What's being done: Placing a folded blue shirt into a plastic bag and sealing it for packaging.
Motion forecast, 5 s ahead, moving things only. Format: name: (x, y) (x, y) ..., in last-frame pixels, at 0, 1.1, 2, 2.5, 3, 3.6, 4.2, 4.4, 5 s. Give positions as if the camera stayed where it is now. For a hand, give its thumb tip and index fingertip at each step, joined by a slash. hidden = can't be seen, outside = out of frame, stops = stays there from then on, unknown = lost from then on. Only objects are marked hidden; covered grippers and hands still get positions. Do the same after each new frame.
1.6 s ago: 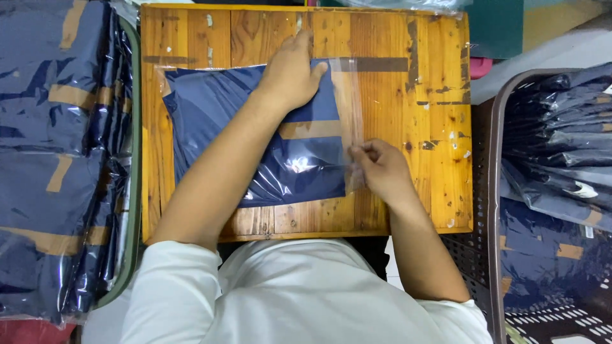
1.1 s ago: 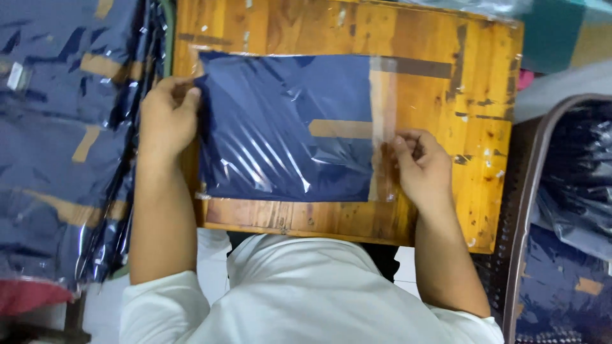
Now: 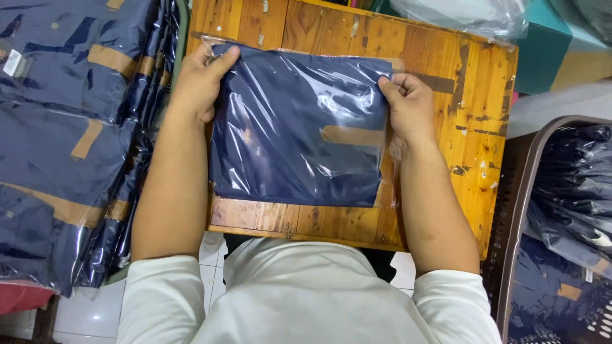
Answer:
left hand: (239, 50)/(235, 49) (289, 95)/(272, 57) (360, 128)/(359, 82) (402, 99)/(405, 75) (396, 57)/(401, 62) (406, 64)/(407, 68) (414, 55)/(404, 68) (413, 51)/(404, 66) (403, 48)/(411, 64)
right hand: (382, 78)/(384, 83) (307, 149)/(315, 105) (423, 92)/(420, 75) (411, 70)/(414, 63) (418, 65)/(410, 69) (418, 61)/(413, 63) (399, 73)/(416, 71) (408, 65)/(415, 65) (410, 60)/(412, 63)

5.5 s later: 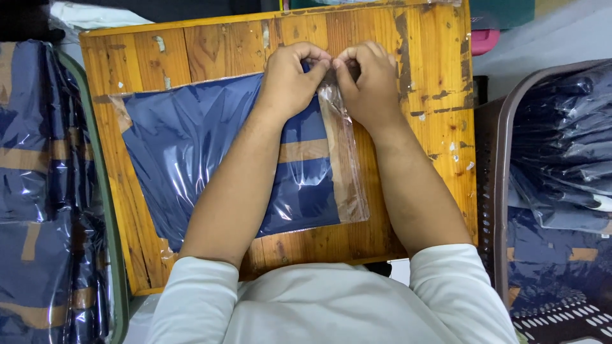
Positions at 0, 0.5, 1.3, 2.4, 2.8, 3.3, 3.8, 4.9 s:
thin clear adhesive backing strip: hidden hidden hidden hidden (350, 138) (349, 132) (347, 123) (372, 113)
left hand: (326, 60)/(331, 63) (337, 53)/(330, 70) (330, 60)/(333, 60) (321, 63)/(330, 37) (326, 66)/(326, 34) (327, 64)/(329, 38) (330, 64)/(334, 43) (364, 139)/(355, 136)
right hand: (337, 62)/(338, 65) (322, 78)/(332, 68) (338, 60)/(336, 68) (327, 67)/(332, 62) (337, 61)/(335, 69) (347, 59)/(342, 65) (361, 50)/(356, 55) (424, 29)/(417, 32)

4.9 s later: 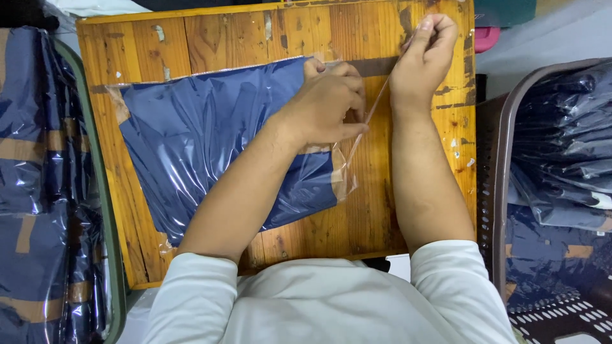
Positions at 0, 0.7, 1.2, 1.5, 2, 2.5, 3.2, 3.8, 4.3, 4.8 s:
folded blue shirt in clear plastic bag: (232, 148) (235, 151) (235, 151) (235, 151) (235, 151) (245, 147) (253, 140) (244, 145) (239, 143) (239, 141)
thin clear adhesive backing strip: (375, 107) (336, 58) (345, 52) (358, 43) (395, 60) (439, 82) stops
left hand: (367, 134)/(357, 130) (339, 42)/(339, 33) (348, 51)/(349, 41) (344, 46)/(348, 33) (388, 70)/(393, 62) (259, 157)/(246, 110) (214, 165)/(164, 124) (311, 178)/(286, 111) (330, 174)/(311, 106) (334, 171)/(319, 102)
right hand: (430, 22)/(422, 25) (344, 62)/(346, 65) (337, 66)/(346, 52) (374, 40)/(380, 37) (414, 29)/outside (347, 71)/(357, 56) (325, 98)/(328, 95) (321, 135)/(334, 79) (319, 145)/(320, 74) (324, 137)/(334, 70)

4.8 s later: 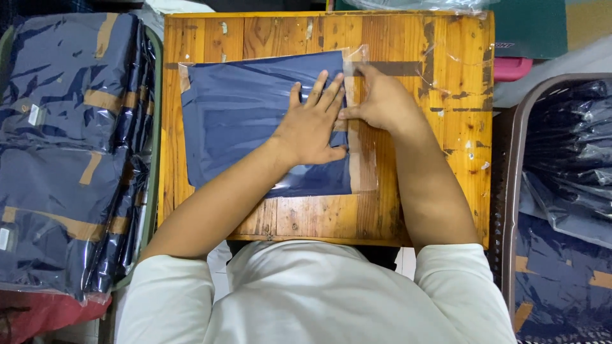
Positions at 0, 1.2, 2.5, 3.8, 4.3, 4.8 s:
folded blue shirt in clear plastic bag: (271, 126) (270, 125) (317, 140) (316, 160) stops
left hand: (348, 150)/(342, 88) (282, 69)/(278, 50) (245, 190)/(242, 186) (330, 88)/(319, 90) (326, 88)/(321, 87) (331, 88)/(329, 84)
right hand: (342, 117)/(358, 63) (314, 163)/(312, 128) (340, 112)/(339, 95) (379, 63)/(384, 75) (377, 68)/(387, 72) (341, 85)/(349, 69)

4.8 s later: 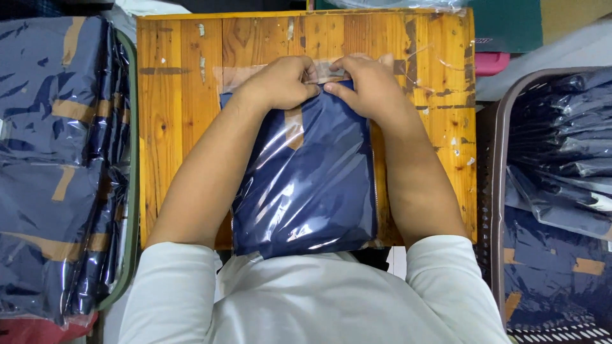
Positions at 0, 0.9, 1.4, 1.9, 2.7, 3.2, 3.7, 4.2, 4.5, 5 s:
left hand: (315, 89)/(313, 84) (274, 91)/(259, 86) (269, 87)/(266, 73) (291, 122)/(294, 86) (224, 84)/(209, 77) (212, 79)/(214, 78) (218, 80)/(216, 76) (223, 83)/(221, 80) (233, 89)/(228, 79) (233, 87)/(224, 88)
right hand: (326, 86)/(332, 69) (309, 88)/(313, 75) (344, 60)/(353, 46) (290, 117)/(297, 81) (362, 70)/(373, 50) (353, 64)/(370, 48) (362, 62)/(360, 64) (365, 57)/(363, 63) (346, 77)/(349, 57) (356, 70)/(358, 61)

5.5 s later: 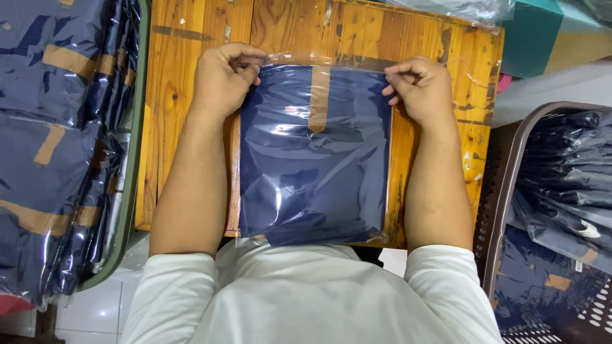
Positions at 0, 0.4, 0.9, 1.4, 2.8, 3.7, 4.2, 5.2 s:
folded blue shirt in clear plastic bag: (315, 154) (315, 155) (315, 157) (315, 157) (316, 154) (308, 150) (310, 153) (304, 162)
left hand: (256, 66)/(266, 60) (252, 71)/(264, 61) (249, 76)/(260, 65) (244, 86)/(250, 74) (241, 85)/(251, 76) (231, 96)/(235, 79) (299, 128)/(309, 87) (289, 124)/(292, 104)
right hand: (388, 75)/(387, 74) (392, 81)/(388, 75) (397, 84)/(389, 78) (395, 94)/(389, 85) (400, 88)/(392, 83) (410, 96)/(398, 79) (326, 114)/(318, 75) (336, 133)/(329, 104)

